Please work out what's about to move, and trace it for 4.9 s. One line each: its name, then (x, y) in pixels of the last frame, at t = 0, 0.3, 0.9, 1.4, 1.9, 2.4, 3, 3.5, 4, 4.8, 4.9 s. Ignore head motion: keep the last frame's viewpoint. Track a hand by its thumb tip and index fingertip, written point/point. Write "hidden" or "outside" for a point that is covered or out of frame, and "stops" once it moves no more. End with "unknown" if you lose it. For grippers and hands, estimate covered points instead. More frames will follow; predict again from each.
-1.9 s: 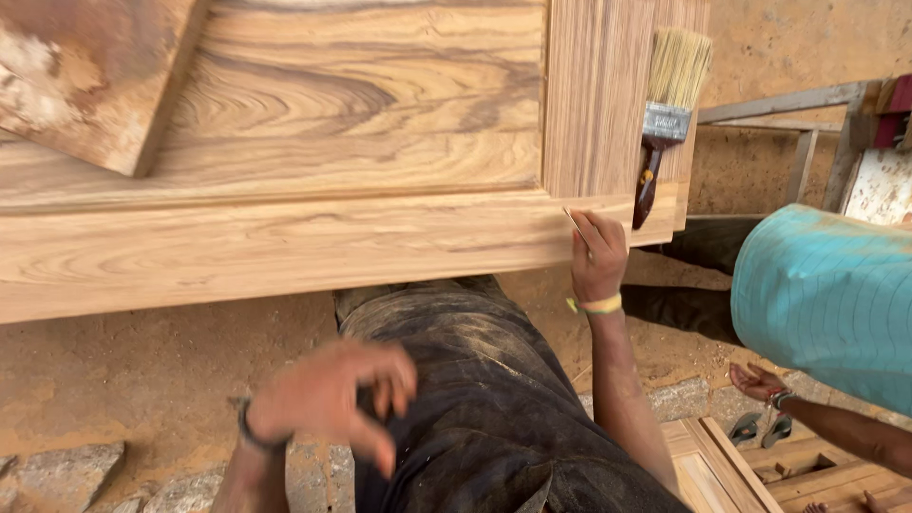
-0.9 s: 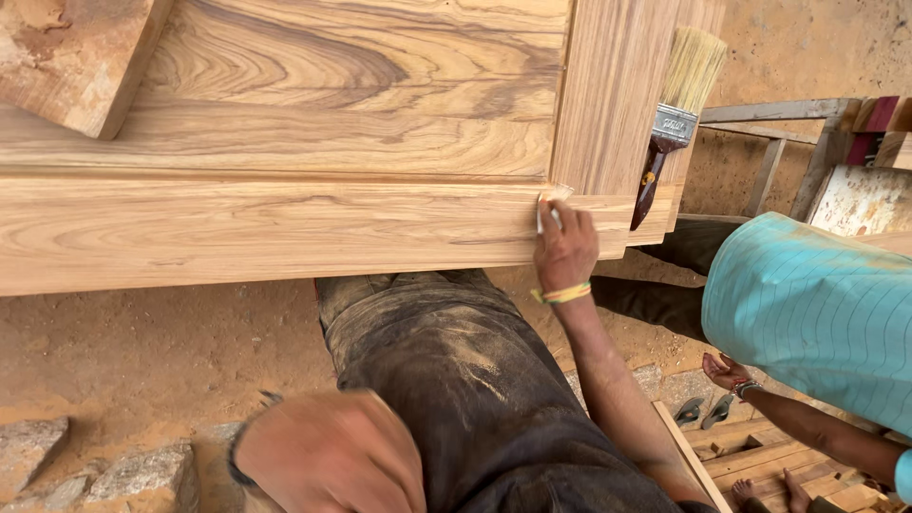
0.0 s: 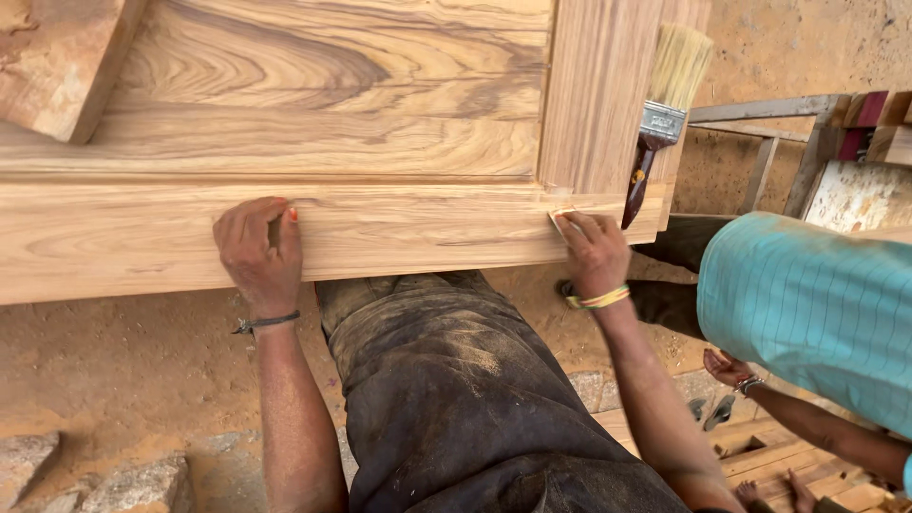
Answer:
small flat putty scraper: (560, 219) (565, 216) (582, 209) (581, 218) (586, 234) (606, 195) (476, 217) (602, 194) (608, 211) (583, 206) (621, 203)
left hand: (289, 205)/(282, 206) (283, 207)/(274, 209) (276, 204)/(267, 208) (272, 198)/(262, 202) (271, 199)/(258, 201) stops
right hand: (574, 218)/(562, 208) (575, 219)/(568, 205) (587, 223)/(580, 209) (597, 230)/(589, 209) (591, 244)/(592, 223) (604, 196)/(608, 189) (494, 217)/(491, 215) (607, 188)/(596, 191) (608, 217)/(608, 209) (586, 214)/(580, 200) (621, 209)/(617, 193)

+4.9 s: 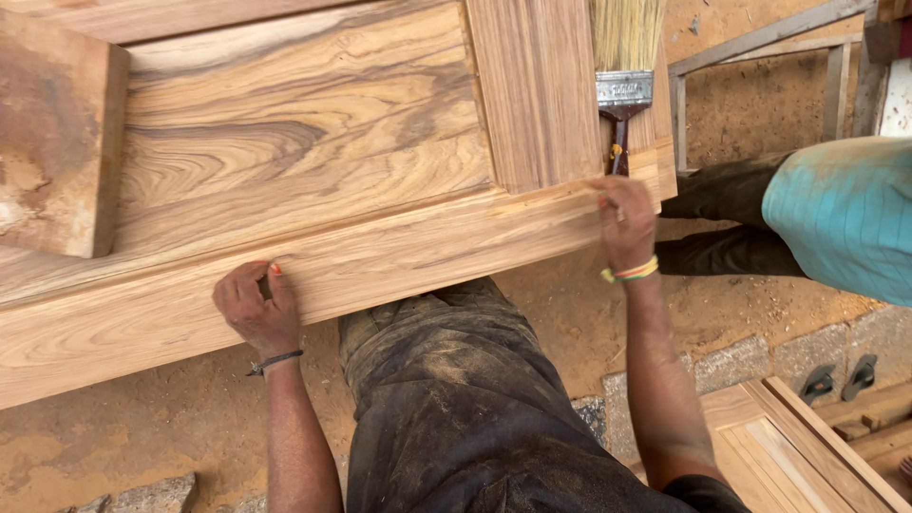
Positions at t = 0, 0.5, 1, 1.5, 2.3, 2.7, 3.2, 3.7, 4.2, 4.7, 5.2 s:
small flat putty scraper: (598, 187) (606, 205) (591, 205) (593, 177) (512, 210) (554, 172) (476, 213) (533, 224) (584, 173) (536, 205) (579, 202)
left hand: (274, 263)/(265, 269) (275, 262)/(267, 269) (270, 265)/(261, 273) (269, 265)/(262, 272) (262, 257)/(251, 260) (246, 313)/(245, 282) (177, 510)/(182, 497) (195, 501)/(162, 494) (199, 509)/(167, 506) outside/(182, 499) outside/(178, 497)
right hand: (599, 192)/(592, 178) (617, 193)/(602, 186) (606, 207)/(587, 192) (615, 185)/(597, 175) (513, 234)/(506, 211) (558, 185)/(555, 172) (483, 216)/(482, 207) (538, 239)/(536, 212) (587, 186)/(584, 173) (538, 217)/(536, 206) (575, 219)/(569, 207)

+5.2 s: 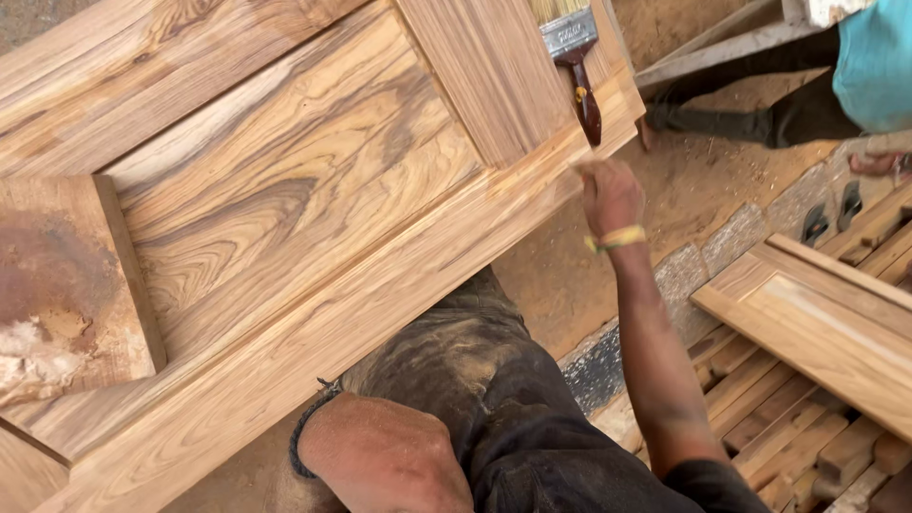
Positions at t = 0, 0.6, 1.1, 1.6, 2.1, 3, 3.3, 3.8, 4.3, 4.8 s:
small flat putty scraper: (583, 167) (532, 232) (594, 185) (579, 179) (594, 153) (595, 129) (570, 194) (516, 186) (413, 187) (430, 146)
left hand: outside outside (350, 393)/(363, 357) (361, 342)/(357, 316) (389, 320)/(372, 294) (355, 310)/(331, 290) (351, 306)/(326, 288) (284, 299)/(252, 287) (218, 313)/(191, 318) (211, 311)/(196, 315)
right hand: (583, 182)/(574, 174) (540, 236)/(535, 228) (590, 183)/(582, 174) (577, 182)/(577, 172) (600, 156)/(593, 148) (604, 131)/(594, 127) (581, 193)/(572, 190) (521, 187)/(514, 179) (428, 199)/(407, 182) (431, 159)/(433, 148)

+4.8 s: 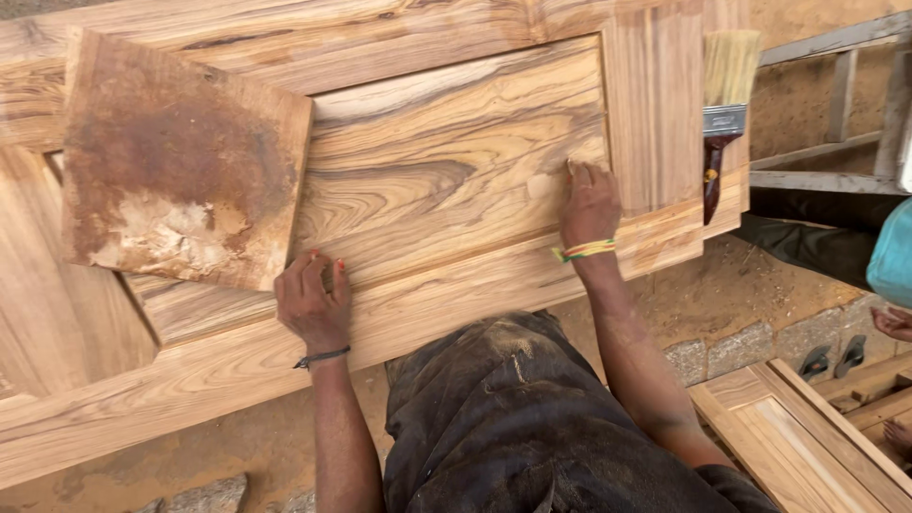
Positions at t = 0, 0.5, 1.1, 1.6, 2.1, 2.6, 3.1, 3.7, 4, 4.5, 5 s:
small flat putty scraper: (573, 167) (488, 209) (550, 180) (570, 208) (579, 209) (602, 164) (600, 161) (598, 157) (585, 206) (508, 206) (511, 214)
right hand: (571, 179)/(574, 169) (496, 216)/(484, 205) (556, 183)/(546, 171) (577, 215)/(568, 195) (592, 227)/(578, 203) (604, 169)/(605, 157) (496, 204)/(493, 193) (607, 164)/(592, 154) (598, 204)/(586, 197) (518, 222)/(513, 208) (568, 177)/(566, 167)

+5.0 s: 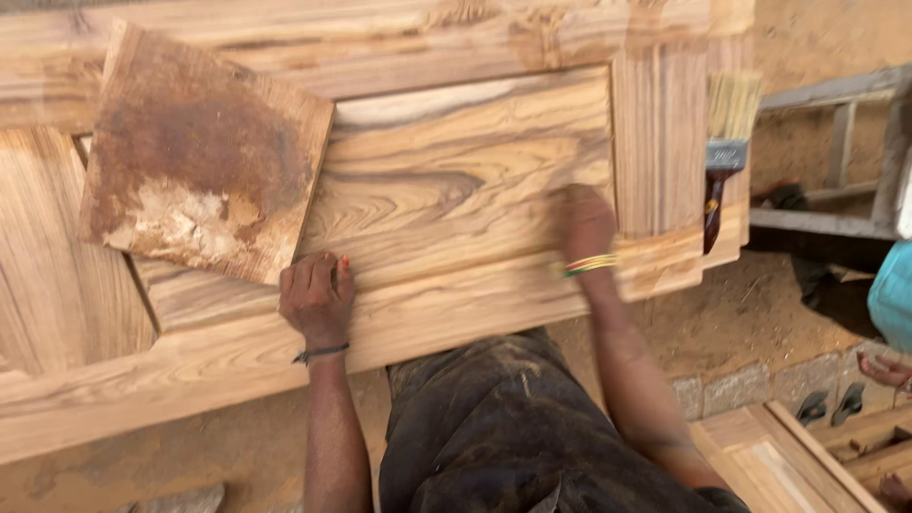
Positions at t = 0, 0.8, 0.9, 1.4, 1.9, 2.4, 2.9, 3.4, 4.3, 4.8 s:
small flat putty scraper: (510, 230) (516, 242) (512, 252) (554, 213) (519, 235) (554, 204) (591, 171) (362, 239) (43, 281) (112, 258)
square wooden board with putty: (207, 152) (207, 152) (207, 152) (207, 152) (207, 152) (207, 152) (207, 152) (139, 222) (54, 257) (58, 264)
left hand: (339, 258)/(334, 259) (341, 257)/(334, 259) (341, 255)/(333, 257) (342, 256)/(335, 259) (343, 261)/(337, 263) (336, 259)/(331, 264) (332, 267)/(324, 272) (252, 314)/(231, 318) (154, 349)/(133, 355) (153, 348)/(122, 360)
right hand: (566, 199)/(565, 189) (519, 249)/(510, 232) (515, 260)/(508, 241) (553, 218)/(554, 208) (527, 240)/(523, 234) (498, 252)/(494, 246) (591, 170)/(583, 165) (374, 244)/(365, 230) (71, 278)/(40, 290) (114, 254)/(122, 261)

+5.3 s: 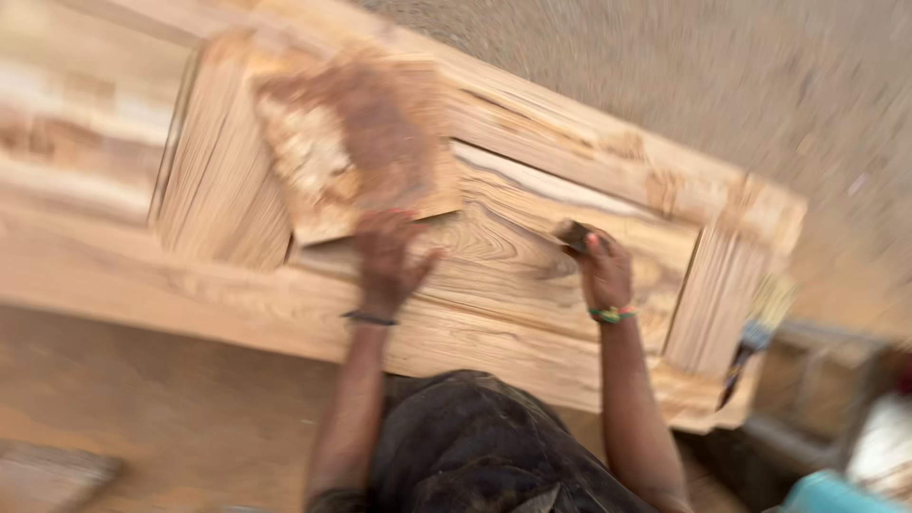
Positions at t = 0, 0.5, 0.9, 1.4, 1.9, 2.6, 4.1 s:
small flat putty scraper: (574, 235) (711, 357) (716, 328) (674, 260) (688, 264) (665, 263) (678, 247)
square wooden board with putty: (359, 147) (448, 152) (373, 85) stops
left hand: (447, 253)/(423, 227) (576, 228)/(550, 199) (476, 191)/(439, 157) (406, 201)/(360, 188) (396, 191)/(358, 187) (399, 197)/(360, 193) (401, 196)/(357, 191)
right hand: (594, 236)/(580, 224) (718, 359)/(713, 348) (719, 334)/(719, 323) (670, 274)/(675, 257) (686, 266)/(683, 263) (665, 266)/(660, 260) (680, 266)/(679, 252)

